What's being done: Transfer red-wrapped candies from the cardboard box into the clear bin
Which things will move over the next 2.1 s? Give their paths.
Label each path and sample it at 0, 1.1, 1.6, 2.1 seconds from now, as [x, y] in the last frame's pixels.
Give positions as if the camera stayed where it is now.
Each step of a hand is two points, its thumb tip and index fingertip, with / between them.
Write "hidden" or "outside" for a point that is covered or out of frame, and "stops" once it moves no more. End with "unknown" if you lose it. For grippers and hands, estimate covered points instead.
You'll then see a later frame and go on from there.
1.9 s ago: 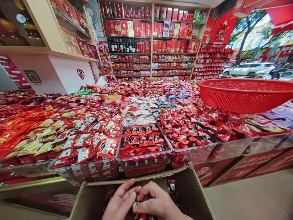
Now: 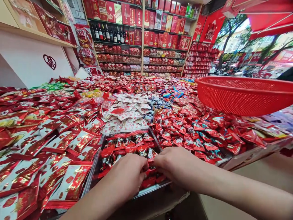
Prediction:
right hand: [163, 165]/[163, 173] outside unknown

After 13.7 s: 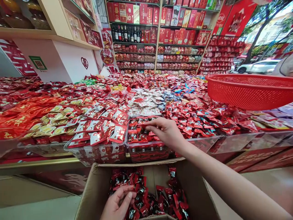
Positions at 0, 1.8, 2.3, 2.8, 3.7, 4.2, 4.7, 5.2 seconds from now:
red-wrapped candy: hidden hidden hidden [141, 184] [152, 172] [162, 173] [165, 159] [141, 133]
left hand: [132, 192]/[134, 189] [132, 202]/[138, 187] [134, 191]/[134, 185] [148, 183]/[141, 188] [160, 182]/[157, 171] [158, 180]/[157, 169] [144, 168]/[145, 158] [139, 139]/[136, 141]

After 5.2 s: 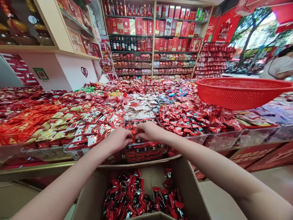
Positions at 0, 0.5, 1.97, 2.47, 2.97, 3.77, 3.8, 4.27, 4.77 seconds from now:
red-wrapped candy: hidden hidden hidden hidden hidden [142, 173] [142, 173] [151, 149] [149, 136]
left hand: [133, 141]/[131, 142] [131, 141]/[132, 142] [123, 149]/[129, 143] unknown
right hand: [137, 138]/[136, 136] [138, 143]/[142, 140] [139, 163]/[138, 164] [131, 189]/[125, 186] [135, 191]/[134, 179] [142, 180]/[141, 177] [142, 179]/[141, 178] [153, 149]/[154, 146] [149, 136]/[148, 136]

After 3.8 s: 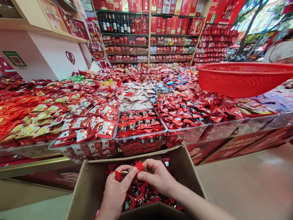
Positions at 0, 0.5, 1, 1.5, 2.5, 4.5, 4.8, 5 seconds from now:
red-wrapped candy: [138, 167] [148, 143] [145, 129] hidden hidden hidden hidden hidden
red-wrapped candy: [122, 175] [121, 177] [123, 175] [126, 174] [143, 166] hidden hidden hidden
red-wrapped candy: hidden hidden hidden hidden hidden hidden [139, 178] [134, 175]
right hand: [138, 175]/[138, 173] [150, 143]/[151, 140] [146, 129]/[144, 129] [145, 129]/[143, 131] [147, 163]/[149, 167] [152, 197]/[148, 190] [140, 185]/[141, 178] [134, 168]/[137, 168]

